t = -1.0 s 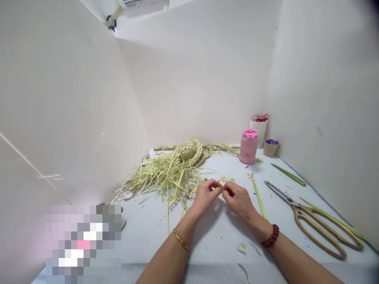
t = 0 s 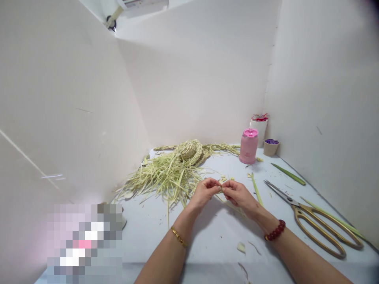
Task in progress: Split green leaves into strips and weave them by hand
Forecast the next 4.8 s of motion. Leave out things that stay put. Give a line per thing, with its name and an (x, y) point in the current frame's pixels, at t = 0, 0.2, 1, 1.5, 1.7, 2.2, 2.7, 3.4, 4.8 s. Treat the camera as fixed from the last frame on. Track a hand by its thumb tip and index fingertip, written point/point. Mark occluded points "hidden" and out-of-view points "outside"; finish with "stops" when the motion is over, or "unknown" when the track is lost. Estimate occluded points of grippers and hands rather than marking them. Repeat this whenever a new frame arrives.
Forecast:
pale green leaf strip: (225, 197) (225, 197) (223, 199) (223, 199) (223, 199) (228, 203) (227, 203) (220, 194) (220, 181)
left hand: (222, 188)/(220, 188) (223, 189)/(220, 188) (220, 182)/(216, 185) (216, 179)/(213, 183) (217, 180)/(216, 180) (217, 182)/(217, 187) (185, 168)/(173, 166) (194, 171)/(191, 164) (205, 172)/(203, 174)
right hand: (221, 187)/(224, 190) (221, 188)/(225, 191) (228, 190)/(227, 190) (226, 196)/(226, 197) (227, 194)/(228, 195) (242, 173)/(244, 175) (234, 192)/(237, 196) (224, 194)/(229, 200) (227, 180)/(231, 185)

